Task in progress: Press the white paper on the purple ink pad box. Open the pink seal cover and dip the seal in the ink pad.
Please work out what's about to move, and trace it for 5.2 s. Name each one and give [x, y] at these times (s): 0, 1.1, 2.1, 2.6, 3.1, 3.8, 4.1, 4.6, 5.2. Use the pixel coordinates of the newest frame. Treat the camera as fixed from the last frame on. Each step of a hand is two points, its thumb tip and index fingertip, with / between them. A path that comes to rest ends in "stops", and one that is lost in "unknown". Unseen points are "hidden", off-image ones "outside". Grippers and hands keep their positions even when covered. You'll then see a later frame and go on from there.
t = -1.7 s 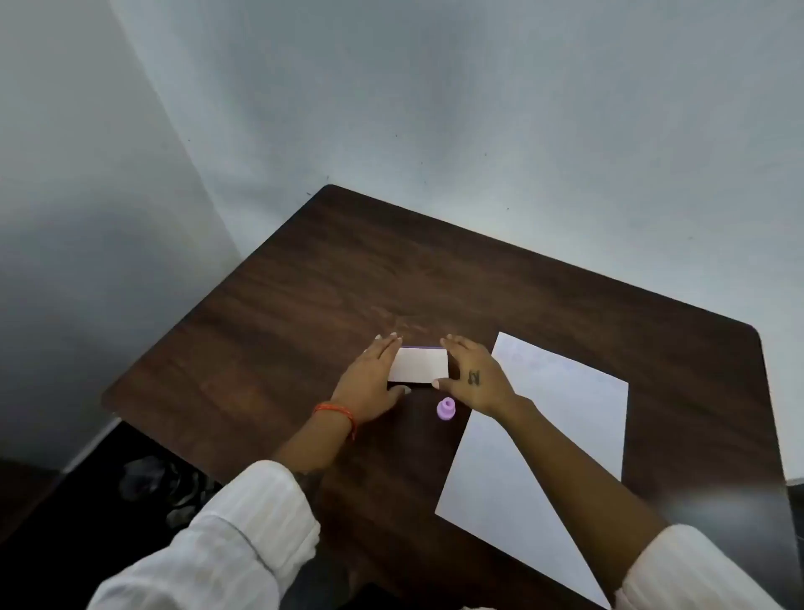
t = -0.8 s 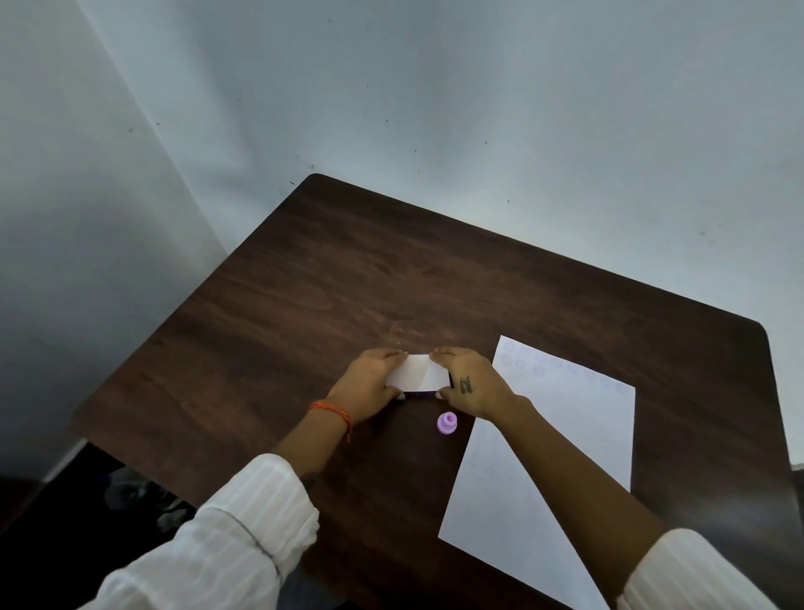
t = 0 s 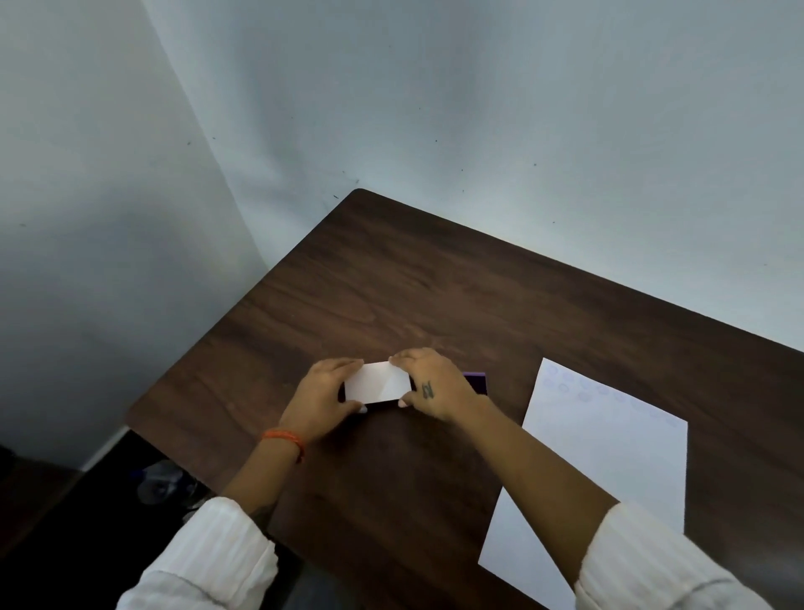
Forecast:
white rectangular ink pad cover: [377, 382] [362, 394] stops
small pink seal stamp: hidden [491, 442] [498, 434] [497, 437] [508, 436] [457, 392] [437, 395] stops
left hand: [365, 405]/[358, 355] [480, 464]/[479, 420] [492, 443]/[489, 421] [494, 446]/[490, 427] [480, 454]/[478, 433] [439, 417]/[424, 355] [441, 411]/[431, 363] stops
right hand: [401, 400]/[392, 352] [485, 437]/[492, 425] [498, 429]/[501, 424] [496, 432]/[498, 431] [507, 434]/[510, 427] [460, 398]/[456, 388] [442, 406]/[434, 382] stops

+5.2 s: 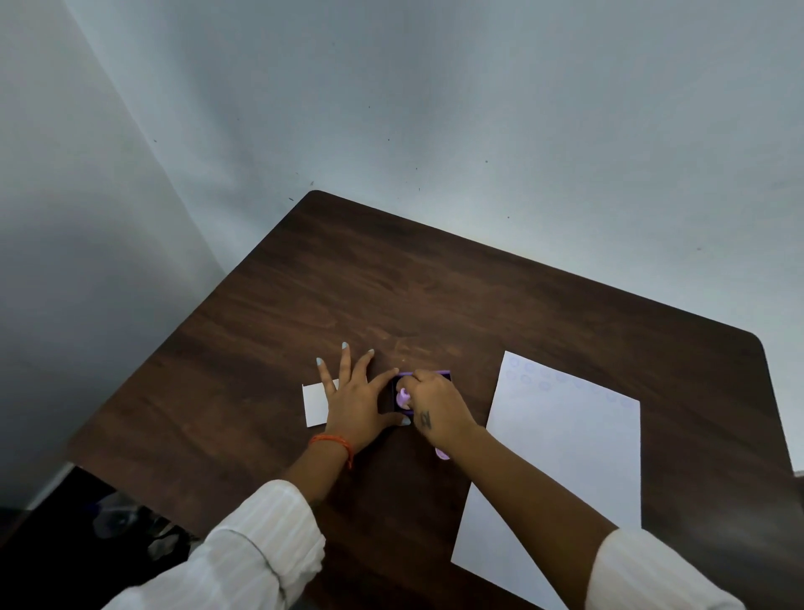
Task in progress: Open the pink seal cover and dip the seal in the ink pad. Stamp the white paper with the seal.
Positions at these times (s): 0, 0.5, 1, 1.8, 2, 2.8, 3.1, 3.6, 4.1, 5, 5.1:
small pink seal stamp: [403, 397] [401, 393] [443, 374] [593, 405] [591, 390] [561, 390] [560, 389] [561, 390] [607, 389] [521, 454] [511, 452]
left hand: [407, 413]/[396, 364] [406, 411]/[394, 365] [408, 414]/[397, 361] [520, 415]/[515, 361] [518, 419]/[511, 360] [517, 418]/[510, 362] [516, 418]/[509, 363] [516, 418]/[508, 361] [513, 392]/[500, 340] [454, 457]/[448, 434] [457, 460]/[452, 435]
right hand: [409, 403]/[400, 384] [403, 408]/[396, 368] [438, 375]/[441, 367] [587, 409]/[587, 400] [587, 388]/[590, 382] [567, 398]/[565, 383] [565, 395]/[564, 378] [564, 390]/[563, 377] [605, 392]/[596, 385] [521, 455]/[512, 445] [511, 454]/[504, 442]

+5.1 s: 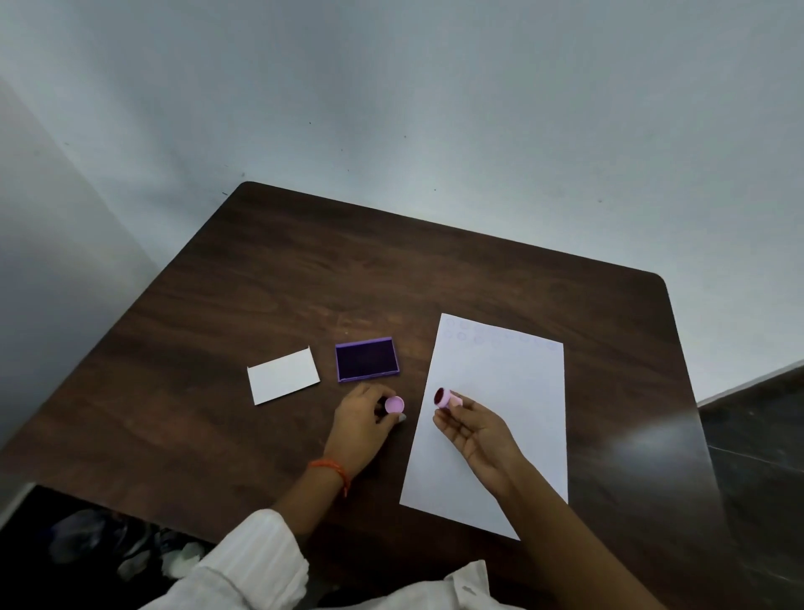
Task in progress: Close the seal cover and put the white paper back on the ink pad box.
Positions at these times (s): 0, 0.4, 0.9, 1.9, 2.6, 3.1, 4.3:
small pink seal stamp: [447, 399] [419, 395] [417, 396] [417, 397] [417, 401] [401, 397] [397, 395]
left hand: [401, 415]/[396, 393] [407, 402]/[404, 382] [405, 404]/[403, 381] [407, 405]/[404, 383] [406, 409]/[406, 387] [384, 421]/[375, 379] [280, 401]/[258, 351]
right hand: [448, 400]/[441, 391] [412, 388]/[416, 380] [410, 394]/[412, 383] [413, 394]/[413, 381] [402, 400]/[405, 389] [389, 391]/[395, 395] [303, 391]/[292, 343]

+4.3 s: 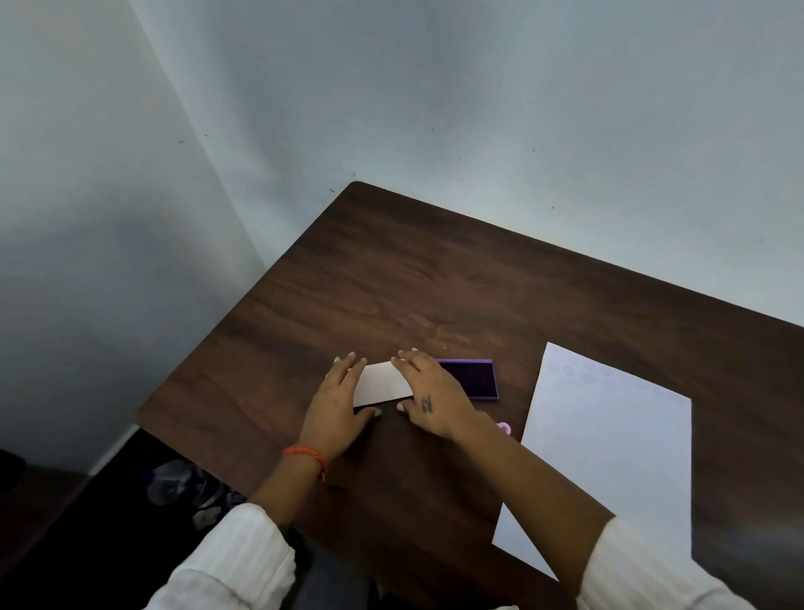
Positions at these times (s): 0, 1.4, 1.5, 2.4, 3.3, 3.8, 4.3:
white rectangular ink pad cover: [381, 384] [466, 380] stops
left hand: [377, 407]/[361, 354] [447, 399]/[439, 351] stops
right hand: [400, 402]/[393, 352] [480, 396]/[480, 355] [479, 395]/[479, 354] [477, 393]/[477, 351] [479, 397]/[487, 351] stops

